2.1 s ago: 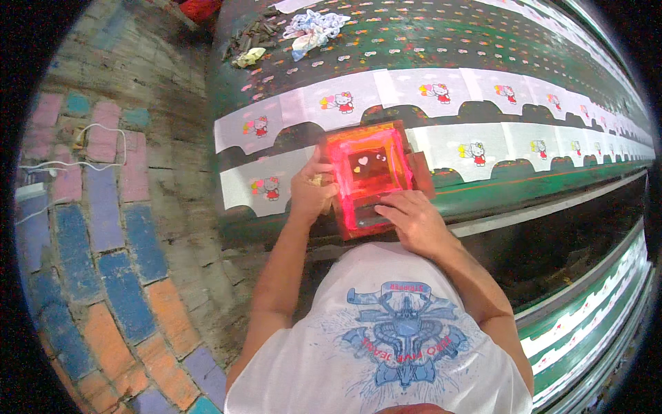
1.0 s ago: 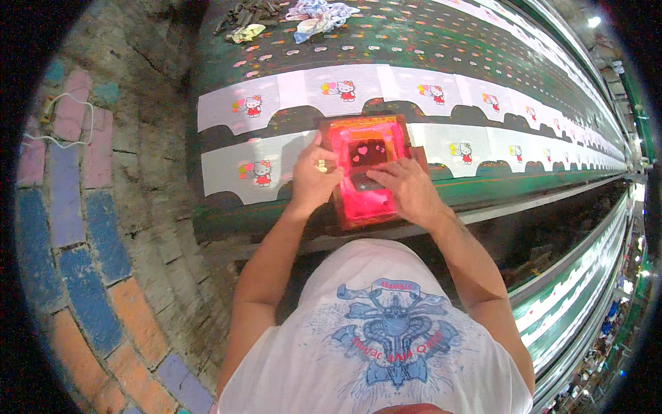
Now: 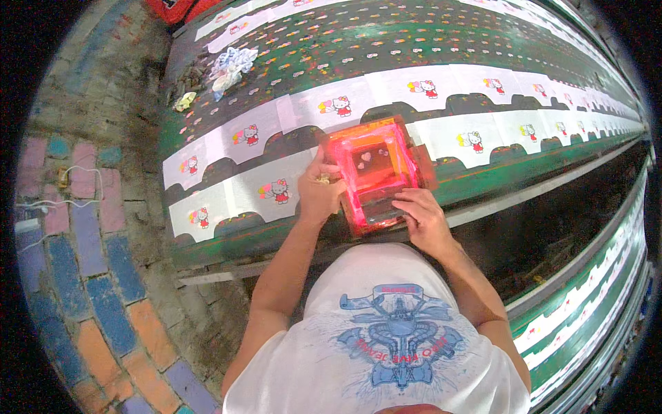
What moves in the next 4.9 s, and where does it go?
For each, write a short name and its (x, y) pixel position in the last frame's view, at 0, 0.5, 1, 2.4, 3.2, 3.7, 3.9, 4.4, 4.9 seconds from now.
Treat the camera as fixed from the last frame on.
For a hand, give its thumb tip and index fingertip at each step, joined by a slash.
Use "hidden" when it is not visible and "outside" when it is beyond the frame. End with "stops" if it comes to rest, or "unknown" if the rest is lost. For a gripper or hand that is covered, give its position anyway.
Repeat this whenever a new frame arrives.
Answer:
wooden printing screen with pink ink: (376, 176) (377, 174) (383, 176) (468, 152) (462, 154) (469, 157) (466, 156) (471, 153) (478, 152)
small dark squeegee: (383, 210) (383, 209) (378, 152) (476, 184) (478, 170) (466, 138) (473, 164) (480, 186) (481, 186)
left hand: (343, 181)/(338, 172) (344, 182)/(339, 172) (350, 178)/(344, 171) (435, 155)/(431, 147) (437, 157)/(432, 147) (443, 158)/(438, 151) (441, 157)/(436, 150) (446, 156)/(441, 148) (455, 161)/(453, 150)
right hand: (408, 215)/(394, 203) (401, 213)/(386, 199) (398, 158)/(375, 145) (494, 192)/(489, 180) (495, 172)/(481, 160) (484, 145)/(467, 131) (490, 171)/(474, 156) (490, 201)/(485, 175) (474, 179)/(472, 147)

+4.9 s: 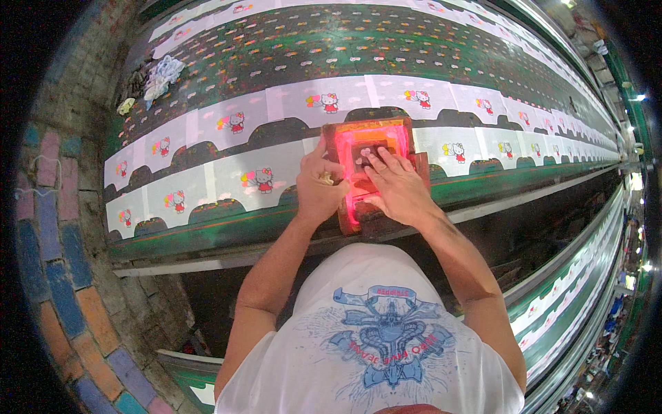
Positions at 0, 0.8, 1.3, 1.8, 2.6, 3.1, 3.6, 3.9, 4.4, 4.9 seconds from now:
wooden printing screen with pink ink: (372, 173) (447, 162) (451, 162) (447, 163) (453, 163) (486, 156) (505, 157) (505, 157) (498, 159) (500, 160)
small dark squeegee: (372, 210) (448, 202) (454, 190) (450, 160) (456, 191) (486, 184) (507, 182) (505, 181) (497, 142) (503, 174)
left hand: (343, 181)/(341, 170) (418, 161)/(416, 154) (418, 164)/(417, 154) (422, 165)/(421, 155) (425, 162)/(422, 155) (464, 155)/(463, 146) (480, 158)/(481, 150) stops
right hand: (365, 201)/(368, 166) (462, 215)/(457, 202) (472, 197)/(463, 185) (468, 163)/(457, 152) (473, 197)/(460, 183) (499, 191)/(498, 179) (519, 187)/(520, 180) (518, 184)/(514, 175) (510, 148)/(502, 136) (515, 180)/(507, 168)

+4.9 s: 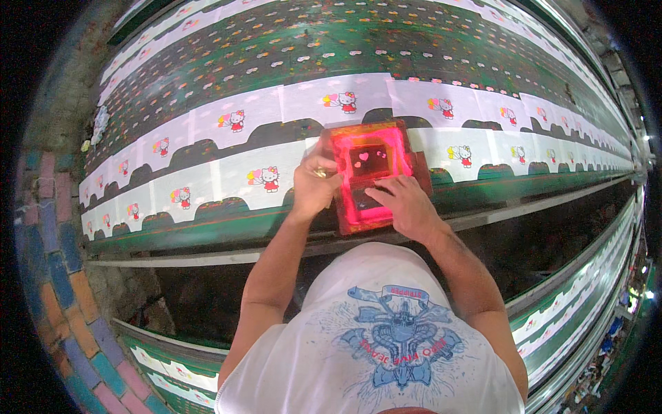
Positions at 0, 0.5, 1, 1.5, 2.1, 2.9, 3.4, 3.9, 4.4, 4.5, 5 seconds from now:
wooden printing screen with pink ink: (371, 176) (375, 172) (457, 165) (458, 166) (456, 166) (460, 170) (514, 162) (519, 162) (513, 163) stops
small dark squeegee: (372, 198) (375, 206) (457, 196) (465, 195) (457, 140) (466, 199) (518, 186) (527, 183) (519, 163) (515, 151) (517, 160)
left hand: (341, 175)/(335, 170) (346, 173)/(340, 161) (429, 163)/(426, 154) (421, 167)/(420, 157) (429, 161)/(426, 154) (431, 166)/(428, 162) (494, 160)/(494, 154) (493, 161)/(494, 153) (496, 159)/(494, 153) (498, 159)/(497, 153) (494, 161)/(492, 157)
right hand: (392, 206)/(370, 190) (393, 218)/(386, 199) (470, 202)/(468, 191) (475, 201)/(470, 189) (473, 149)/(458, 134) (479, 204)/(470, 192) (526, 191)/(527, 181) (534, 191)/(533, 181) (529, 168)/(521, 158) (526, 156)/(517, 146) (527, 168)/(518, 153)

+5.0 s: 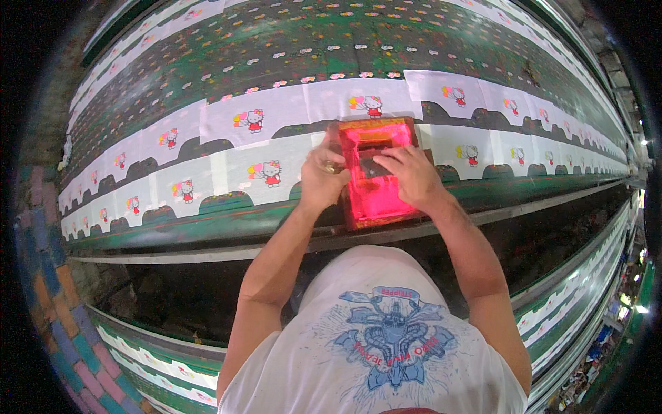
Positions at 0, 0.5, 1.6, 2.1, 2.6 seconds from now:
wooden printing screen with pink ink: (381, 173) (378, 170) (466, 163) stops
small dark squeegee: (379, 167) (382, 204) (472, 196) (469, 142) (469, 177)
left hand: (347, 170)/(340, 165) (344, 169)/(338, 162) (433, 163)/(430, 155) (440, 164)/(435, 156) (441, 164)/(435, 155)
right hand: (401, 176)/(379, 156) (397, 215)/(386, 199) (479, 203)/(473, 191) (481, 148)/(469, 135) (482, 186)/(469, 170)

